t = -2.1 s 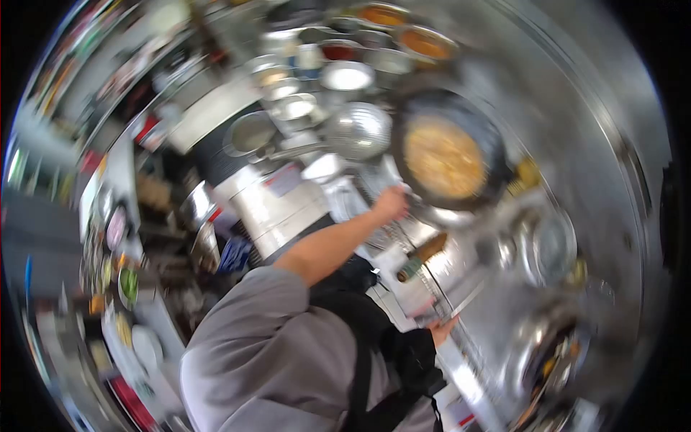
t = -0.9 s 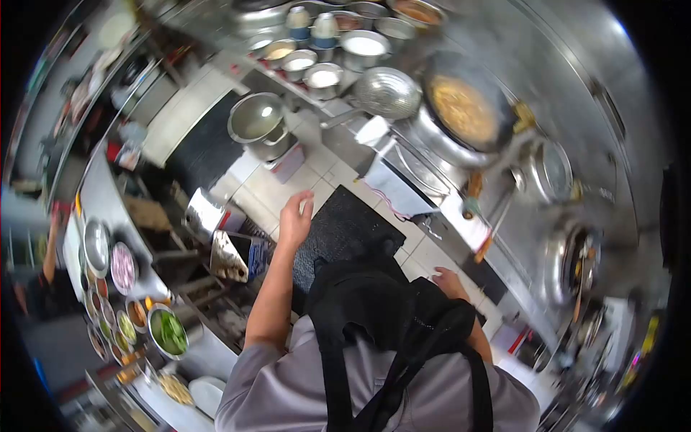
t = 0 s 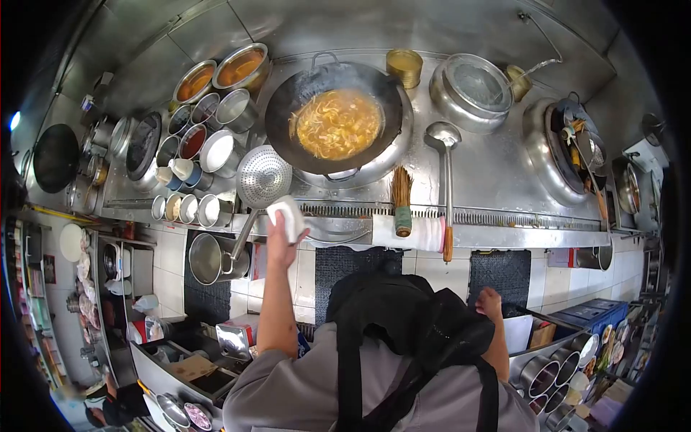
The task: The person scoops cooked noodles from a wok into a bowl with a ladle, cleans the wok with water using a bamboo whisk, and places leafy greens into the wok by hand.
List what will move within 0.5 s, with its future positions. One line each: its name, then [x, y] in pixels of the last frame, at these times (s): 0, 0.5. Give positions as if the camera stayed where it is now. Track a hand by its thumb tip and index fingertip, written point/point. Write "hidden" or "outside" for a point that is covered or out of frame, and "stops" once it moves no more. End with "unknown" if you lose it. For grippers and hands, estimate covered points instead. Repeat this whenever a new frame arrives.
white folded cloth: [287, 216] [336, 177]
left hand: [279, 212]/[284, 208] [343, 170]/[340, 172]
right hand: [481, 292]/[480, 289] [467, 302]/[468, 300]

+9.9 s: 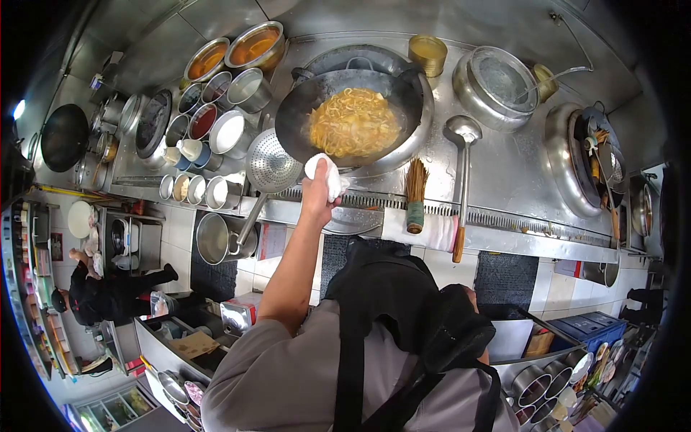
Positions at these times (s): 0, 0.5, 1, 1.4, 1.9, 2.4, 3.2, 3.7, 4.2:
black wok: [349, 118] [349, 117] [349, 117] [350, 117] [342, 112] [339, 107] [346, 103] [338, 103] [340, 102]
white folded cloth: [325, 174] [313, 179] [322, 176] [325, 175] [328, 171] [329, 170] [346, 169] [351, 171] [357, 172]
long steel ladle with wooden handle: [465, 185] [465, 185] [465, 185] [465, 185] [465, 185] [465, 185] [466, 181] [444, 162] [352, 132]
cooked yellow noodles: [353, 123] [353, 120] [353, 120] [354, 120] [345, 112] [343, 111] [348, 104] [340, 102] [330, 100]
left hand: [324, 160]/[332, 169] [297, 164]/[318, 173] [321, 155]/[329, 164] [327, 165]/[331, 168] [331, 165]/[326, 170] [331, 164]/[326, 170] [347, 159]/[345, 160] [351, 158]/[356, 157] [356, 161]/[353, 167]
right hand: [455, 288]/[453, 287] [461, 292]/[458, 294] [457, 294]/[455, 297] [460, 295]/[459, 298] [461, 292]/[458, 296] [471, 232]/[479, 220] [457, 221]/[473, 201] [471, 228]/[480, 206] [402, 180]/[400, 156]

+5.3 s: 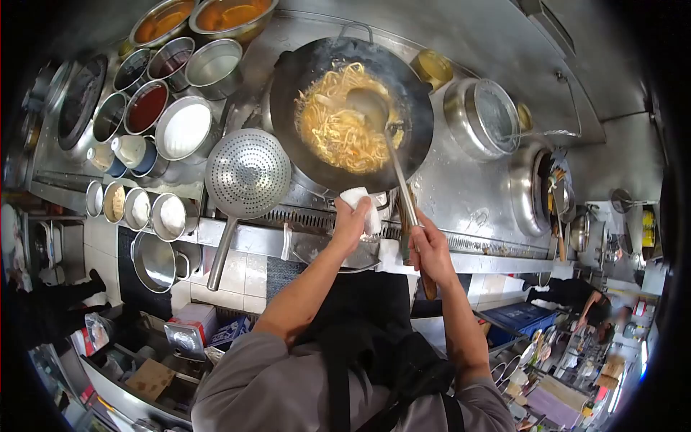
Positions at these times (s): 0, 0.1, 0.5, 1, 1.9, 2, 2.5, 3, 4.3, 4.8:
black wok: [352, 117] [351, 114] [351, 112] [357, 113] [394, 173] [407, 198] [422, 386] outside outside outside
white folded cloth: [362, 207] [363, 207] [361, 206] [360, 205] [311, 254] [310, 270] [330, 374] [342, 422] [371, 419] [367, 420]
long steel ladle with wooden handle: [398, 174] [412, 148] [380, 149] [410, 171] [452, 297] [448, 330] outside outside outside outside
cooked yellow noodles: [347, 121] [346, 119] [346, 123] [361, 129] [383, 182] [396, 207] [414, 389] outside stops
left hand: [366, 198]/[356, 195] [365, 198]/[355, 194] [366, 197]/[352, 195] [367, 196]/[361, 190] [322, 244]/[320, 244] [325, 262]/[322, 264] [347, 378]/[344, 375] [350, 425]/[350, 424] [375, 423]/[375, 422] [370, 425]/[374, 423]
right hand: [414, 225]/[413, 207] [418, 197]/[420, 178] [409, 196]/[409, 180] [432, 215]/[429, 198] [422, 329]/[436, 306] [410, 358]/[422, 333] outside outside outside outside

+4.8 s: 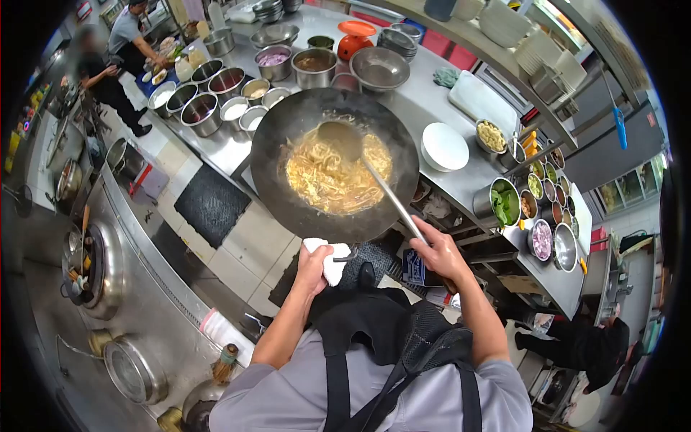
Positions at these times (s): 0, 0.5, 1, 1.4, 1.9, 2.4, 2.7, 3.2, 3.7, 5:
black wok: [335, 165] [341, 149] [390, 102] [401, 92] [403, 91] [411, 92] stops
white folded cloth: [329, 258] [347, 235] [395, 185] [407, 167] [408, 165] [415, 168] [418, 166] [417, 164] [415, 166] [413, 160]
long steel ladle with wooden handle: [389, 193] [396, 202] [475, 167] [503, 157] [492, 176] [480, 122] [480, 145] [496, 158] [497, 146] [505, 152]
cooked yellow noodles: [336, 171] [340, 157] [401, 106] [423, 93] [412, 100] [423, 102] [425, 100] [445, 114] stops
left hand: [330, 248]/[326, 240] [348, 226]/[345, 217] [397, 175]/[392, 173] [407, 157]/[396, 151] [407, 155]/[397, 149] [415, 159]/[406, 150] [419, 156]/[405, 145] [419, 154]/[406, 147] [416, 155]/[405, 149] [415, 149]/[402, 144]
right hand: [416, 237]/[417, 213] [426, 226]/[414, 217] [499, 194]/[484, 186] [528, 188]/[515, 182] [503, 214]/[503, 198] [494, 161]/[496, 141] [501, 174]/[494, 161] [519, 196]/[513, 181] [517, 190]/[516, 170] [537, 194]/[531, 174]

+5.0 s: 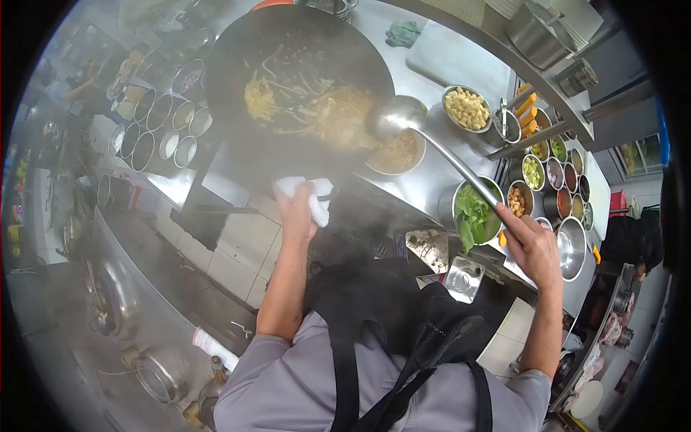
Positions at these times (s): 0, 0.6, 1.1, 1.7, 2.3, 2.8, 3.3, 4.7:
white folded cloth: [311, 198] [311, 204] [307, 202] [301, 208] [300, 216] [298, 206] [301, 202] [300, 216]
long steel ladle with wooden handle: [457, 164] [365, 150] [449, 179] [408, 106] [375, 102] [448, 161] [451, 154] [348, 94]
cooked yellow noodles: [342, 118] [359, 118] [357, 113] [349, 116] [353, 122] [353, 130] [360, 126] [350, 126]
left hand: [310, 184]/[297, 177] [309, 192]/[296, 182] [304, 189]/[292, 181] [297, 195]/[286, 188] [299, 203]/[286, 192] [294, 193]/[281, 183] [297, 189]/[285, 182] [299, 203]/[279, 186]
right hand: [508, 233]/[499, 203] [424, 206]/[405, 179] [505, 239]/[487, 212] [458, 169]/[448, 141] [440, 157]/[422, 127] [495, 216]/[485, 190] [497, 222]/[489, 192] [409, 157]/[395, 125]

